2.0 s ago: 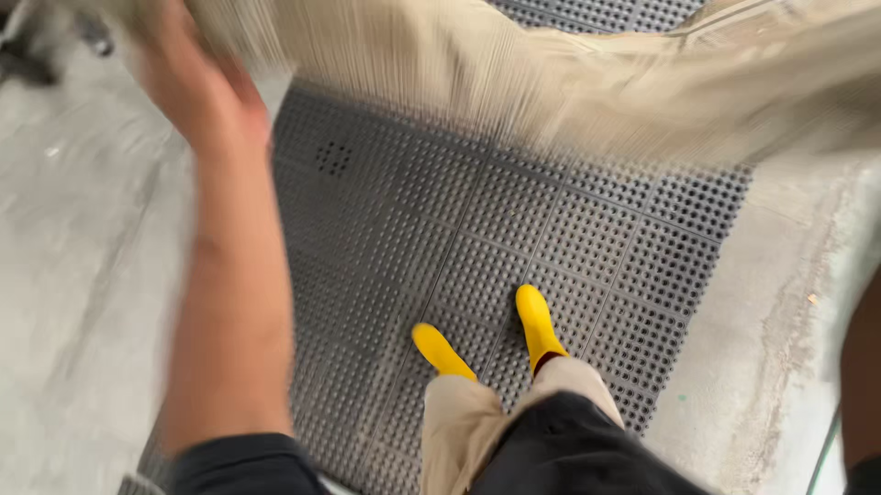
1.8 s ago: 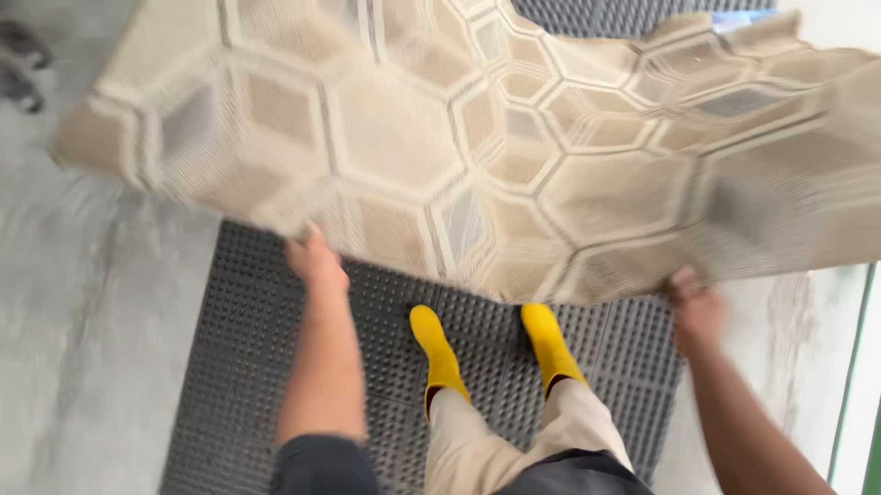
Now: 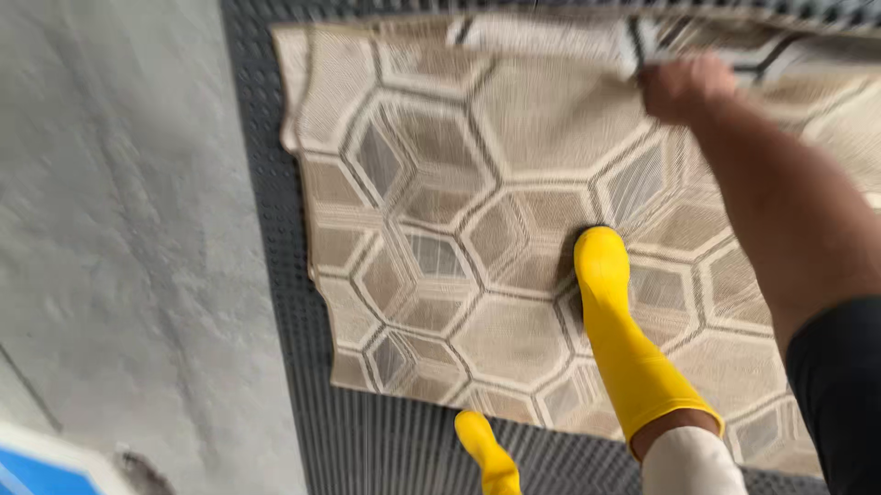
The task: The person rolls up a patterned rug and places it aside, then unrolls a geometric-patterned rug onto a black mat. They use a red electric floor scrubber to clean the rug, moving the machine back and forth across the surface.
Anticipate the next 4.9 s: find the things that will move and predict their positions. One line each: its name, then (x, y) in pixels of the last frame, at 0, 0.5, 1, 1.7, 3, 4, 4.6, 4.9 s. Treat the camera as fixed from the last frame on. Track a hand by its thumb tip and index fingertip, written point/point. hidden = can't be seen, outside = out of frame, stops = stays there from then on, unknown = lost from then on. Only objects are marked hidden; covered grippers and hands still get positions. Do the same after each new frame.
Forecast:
beige hexagon-patterned rug: (551, 234) (595, 291) outside outside outside outside outside outside
right hand: (650, 100)/(649, 85) (583, 438)/(588, 432) outside outside outside outside outside outside

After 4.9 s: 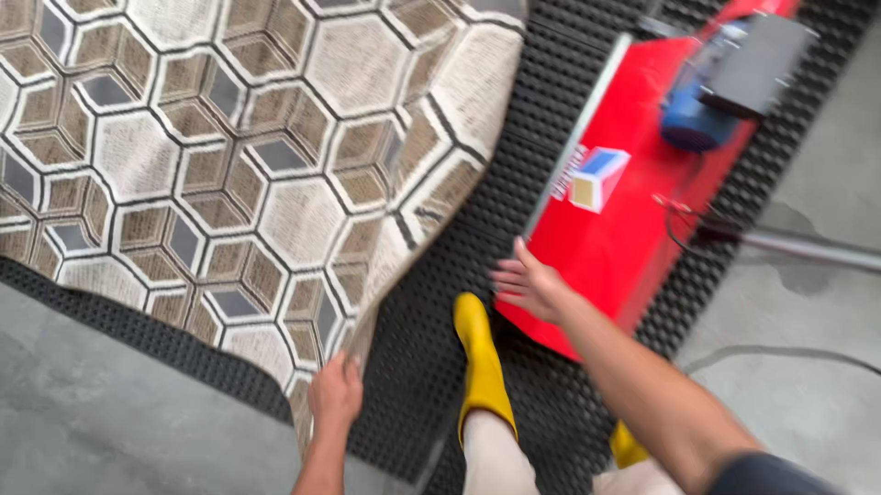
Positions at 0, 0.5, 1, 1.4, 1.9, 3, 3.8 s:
beige hexagon-patterned rug: (227, 158) (293, 201) (275, 167) (434, 212) stops
red electric floor scrubber: (640, 186) (640, 186) (640, 186) (640, 186) (622, 189) (714, 231) (652, 202)
left hand: (353, 357)/(343, 355) (411, 383)/(413, 377) (479, 406)/(472, 394) (628, 429)/(611, 420) outside/(706, 485) outside outside
right hand: (525, 244)/(501, 263) (521, 72)/(523, 64) (616, 361)/(630, 341) outside outside outside outside

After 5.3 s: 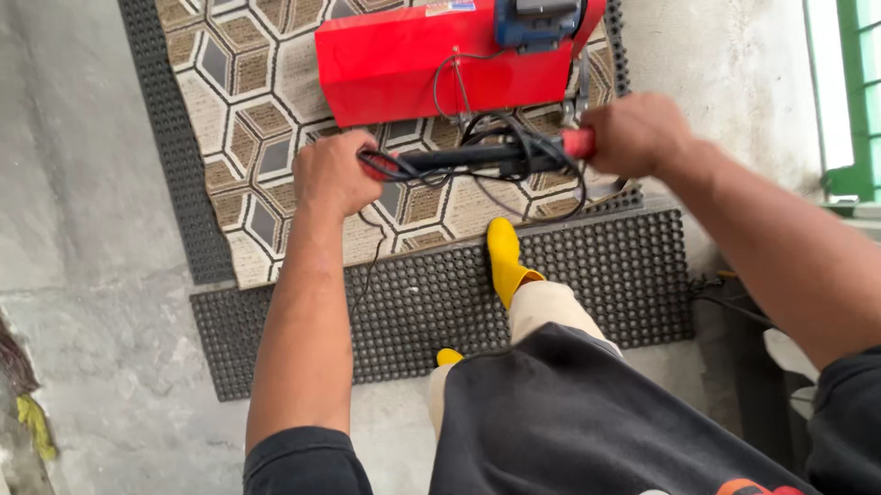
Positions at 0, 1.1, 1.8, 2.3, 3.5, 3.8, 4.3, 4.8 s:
red electric floor scrubber: (452, 62) (515, 116) (528, 219) (527, 206) (530, 213) (528, 218) (517, 161) (513, 62)
left hand: (394, 164)/(375, 155) (544, 314)/(535, 299) (555, 455)/(544, 438) (578, 442)/(568, 425) (570, 456)/(558, 445) (572, 457)/(555, 457) (538, 380)/(522, 377) (465, 238)/(440, 232)
right hand: (590, 155)/(603, 152) (761, 270)/(755, 258) (777, 437)/(760, 408) (793, 411)/(780, 383) (777, 424)/(771, 403) (776, 432)/(763, 406) (732, 360)/(722, 337) (658, 253)/(657, 237)

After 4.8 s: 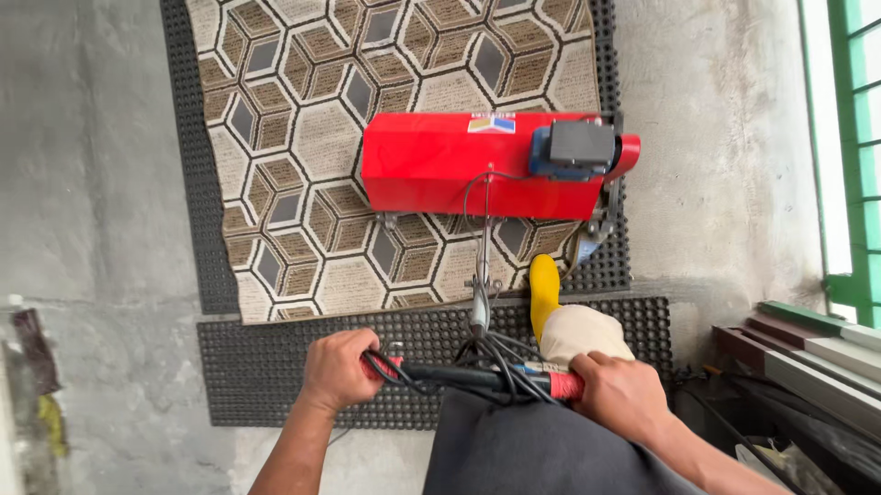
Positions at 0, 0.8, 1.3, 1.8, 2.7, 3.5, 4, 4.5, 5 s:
red electric floor scrubber: (489, 165) outside outside outside (487, 64) (488, 210) (452, 312) (442, 336) (448, 306)
left hand: (395, 359)/(372, 352) (444, 74)/(416, 74) outside outside (430, 211)/(412, 194) (420, 347)/(412, 335) (380, 424)/(375, 409) outside outside
right hand: (579, 390)/(580, 374) (632, 92)/(634, 85) outside (431, 63)/(445, 53) (625, 158)/(630, 148) (628, 337)/(625, 323) (592, 446)/(586, 420) outside outside/(642, 491)

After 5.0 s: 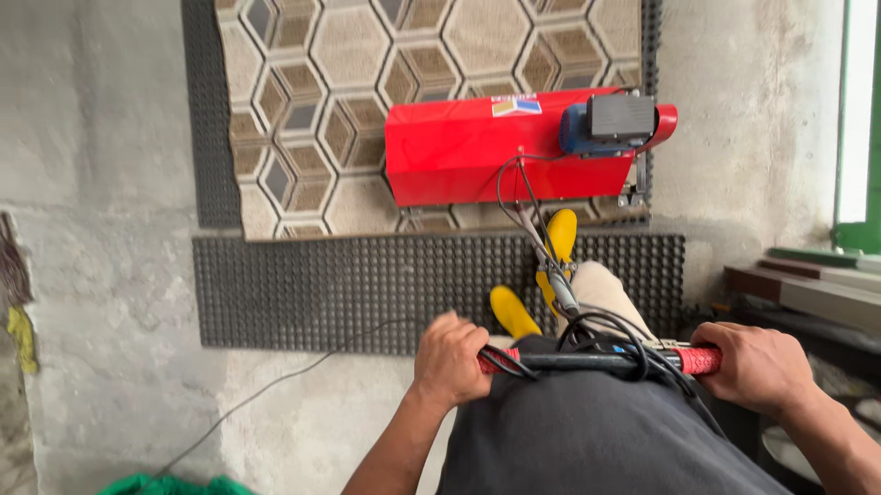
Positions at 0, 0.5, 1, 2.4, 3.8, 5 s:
red electric floor scrubber: (519, 148) outside outside outside outside outside
left hand: (491, 353)/(476, 351) (491, 185)/(465, 179) outside outside outside outside
right hand: (699, 366)/(697, 343) (681, 192)/(677, 165) outside outside outside outside

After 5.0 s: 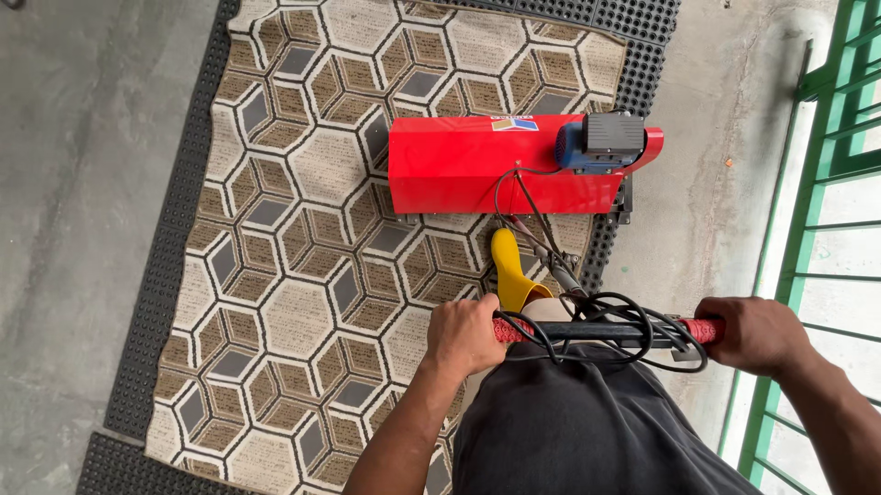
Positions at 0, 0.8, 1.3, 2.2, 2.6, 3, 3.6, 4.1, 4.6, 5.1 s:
red electric floor scrubber: (513, 165) (518, 52) (491, 2) outside outside (382, 87) (408, 168) (317, 235) (208, 319) (192, 416)
left hand: (494, 334)/(490, 318) (538, 207)/(524, 191) (436, 122)/(430, 111) outside (252, 52)/(258, 44) (304, 188)/(299, 180) (387, 336)/(378, 314) (242, 322)/(242, 307) (106, 344)/(90, 338) (97, 487)/(81, 483)
right hand: (702, 349)/(704, 330) (729, 209)/(741, 185) (633, 153)/(641, 144) (401, 112)/(421, 111) (407, 162)/(426, 160) (498, 254)/(508, 240) (598, 333)/(611, 304) (420, 401)/(434, 377) (212, 485)/(243, 463) outside

